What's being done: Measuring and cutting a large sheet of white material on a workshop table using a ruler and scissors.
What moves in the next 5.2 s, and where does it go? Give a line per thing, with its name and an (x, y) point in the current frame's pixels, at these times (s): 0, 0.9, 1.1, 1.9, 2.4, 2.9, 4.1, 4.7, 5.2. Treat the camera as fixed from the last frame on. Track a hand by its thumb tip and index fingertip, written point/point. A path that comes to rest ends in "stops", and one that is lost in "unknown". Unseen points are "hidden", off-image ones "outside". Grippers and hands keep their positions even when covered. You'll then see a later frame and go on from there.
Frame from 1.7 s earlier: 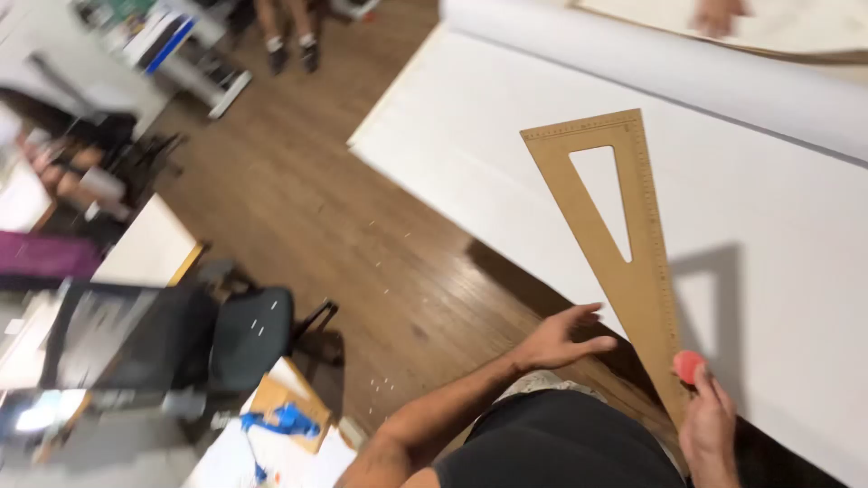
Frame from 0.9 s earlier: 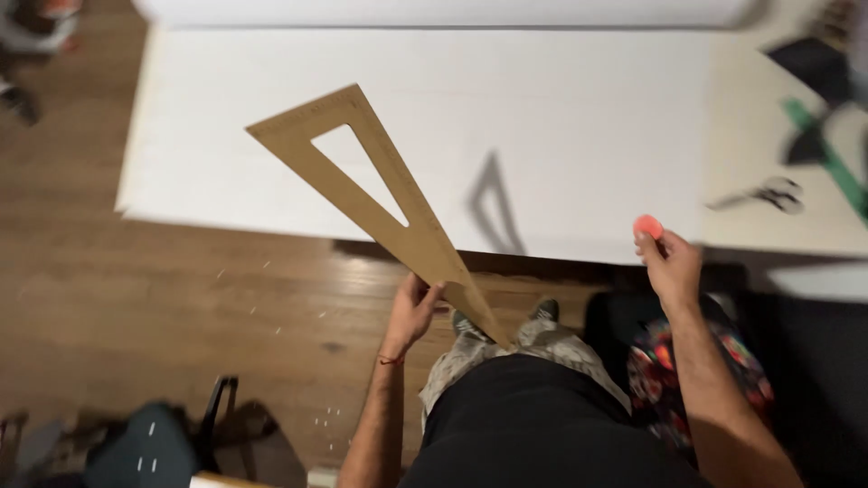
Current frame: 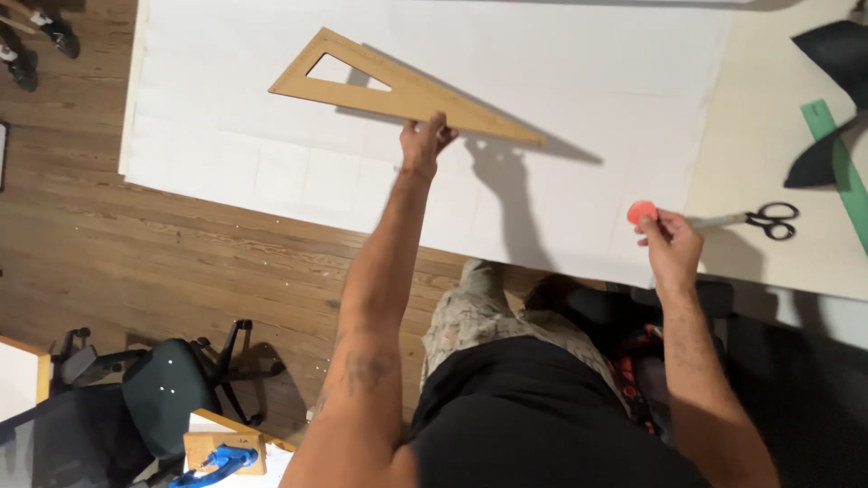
wooden triangle ruler: (387, 92) (392, 15) (392, 15) (392, 15) (392, 15) hidden hidden hidden hidden
red tailor's chalk: (642, 213) (539, 65) (522, 52) hidden hidden hidden hidden hidden hidden
black-handled scissors: (751, 220) (751, 220) (751, 220) (752, 230) (739, 319) (648, 338) (659, 320) stops
large white sheet: (420, 142) (420, 142) (420, 142) (452, 167) (458, 177) (473, 203) (470, 210) stops
left hand: (440, 113)/(429, 111) (442, 48)/(436, 78) (467, 143)/(457, 153) (590, 272)/(575, 282) (642, 287)/(637, 285) (652, 289)/(646, 300) (655, 293)/(654, 303) stops
right hand: (642, 217)/(650, 210) (541, 68)/(547, 58) (566, 99)/(566, 89) (800, 263)/(769, 226) (715, 348)/(733, 332) (629, 343)/(624, 345) (640, 328)/(644, 343) (636, 328)/(640, 340) (634, 320)/(642, 338)

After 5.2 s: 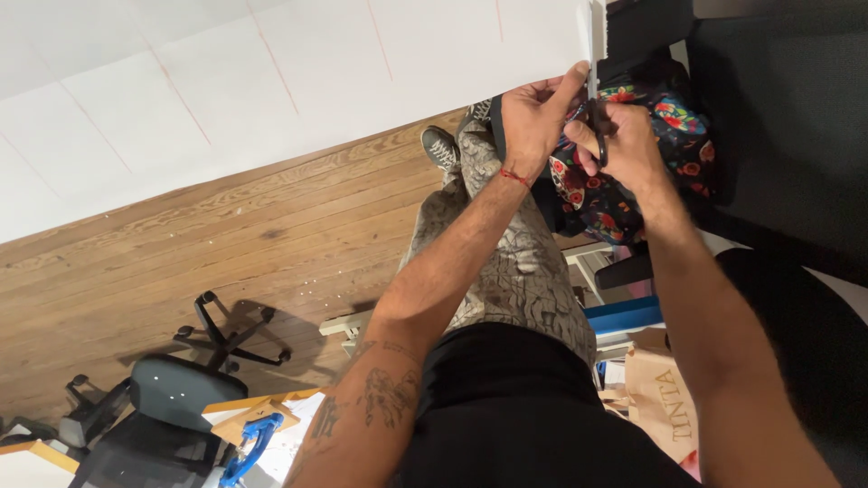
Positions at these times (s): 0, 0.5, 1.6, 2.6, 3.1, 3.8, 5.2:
black-handled scissors: (594, 106) (593, 100) (596, 94) (597, 80) (594, 76) (598, 65) (600, 5)
left hand: (582, 67)/(584, 91) (579, 67)/(584, 83) (574, 68)/(556, 116) (574, 65)/(565, 107) (577, 65)/(589, 127) (574, 63)/(593, 125) (578, 67)/(564, 108)
right hand: (563, 126)/(581, 142) (564, 119)/(580, 134) (569, 114)/(590, 132) (570, 99)/(576, 109) (565, 92)/(577, 112) (566, 78)/(579, 98) (565, 12)/(593, 40)

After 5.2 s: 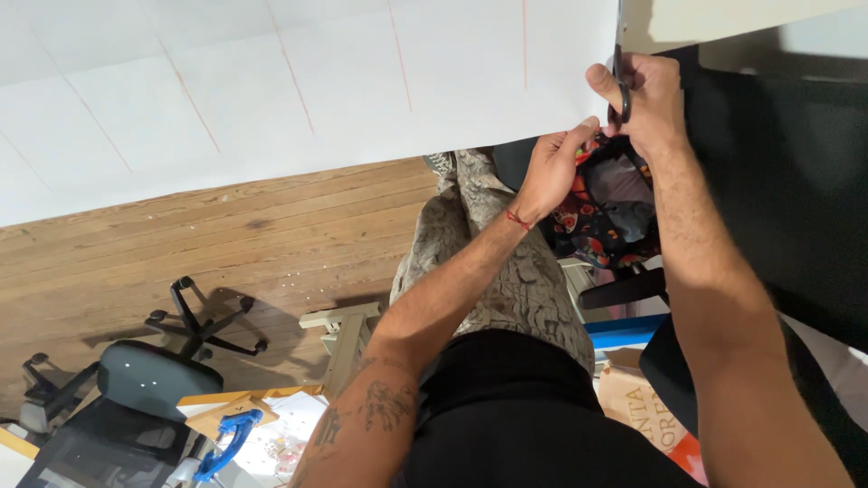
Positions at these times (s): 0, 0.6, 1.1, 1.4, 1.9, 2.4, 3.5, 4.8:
black-handled scissors: (618, 65) (625, 35) outside outside outside outside outside outside
large white sheet: (298, 92) (293, 85) (282, 66) (277, 50) (272, 29) (261, 10) (247, 4) outside
left hand: (593, 121)/(576, 157) (594, 123)/(566, 159) (592, 125)/(567, 161) (594, 126)/(561, 162) (593, 125)/(566, 162) (591, 127)/(576, 162) (589, 125)/(558, 163) outside
right hand: (586, 69)/(608, 95) (587, 37)/(621, 73) (588, 1)/(619, 39) outside/(622, 20) outside outside outside outside

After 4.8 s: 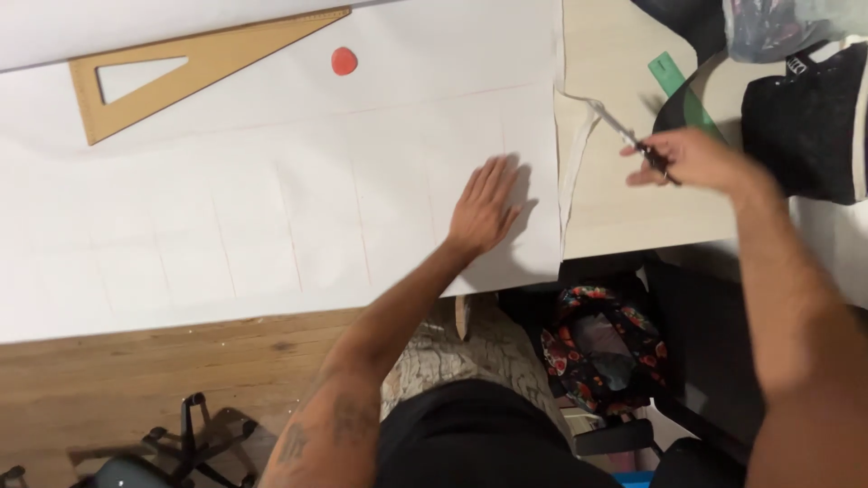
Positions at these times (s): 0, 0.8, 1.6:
black-handled scissors: (637, 144) (621, 70) (607, 69)
left hand: (523, 206)/(517, 165) (548, 149)/(543, 113) (529, 147)/(543, 113)
right hand: (626, 186)/(621, 156) (628, 93)/(637, 100) (623, 94)/(614, 93)

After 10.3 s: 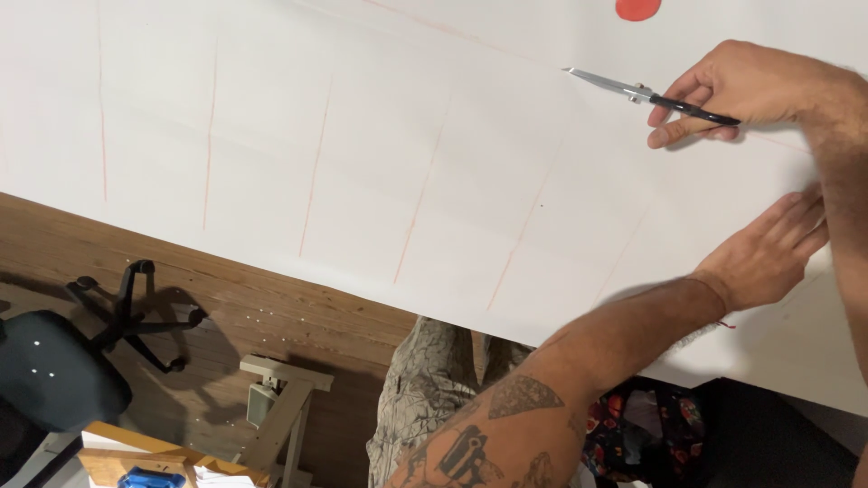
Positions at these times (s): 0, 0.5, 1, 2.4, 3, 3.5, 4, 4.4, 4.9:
black-handled scissors: (651, 98) (615, 95) (580, 88) (519, 73) (453, 50) (412, 31) (365, 10) (346, 4) outside
left hand: (794, 253)/(837, 213) (807, 280)/(826, 237) (825, 282)/(830, 253) (454, 208)/(456, 118) (454, 206)/(457, 114) (461, 202)/(458, 114) stops
right hand: (650, 144)/(655, 138) (620, 140)/(622, 136) (581, 137)/(589, 132) (519, 121)/(531, 117) (455, 86)/(477, 102) (422, 74)/(433, 82) (373, 64)/(398, 61) (356, 47)/(370, 56) (315, 34)/(337, 39)

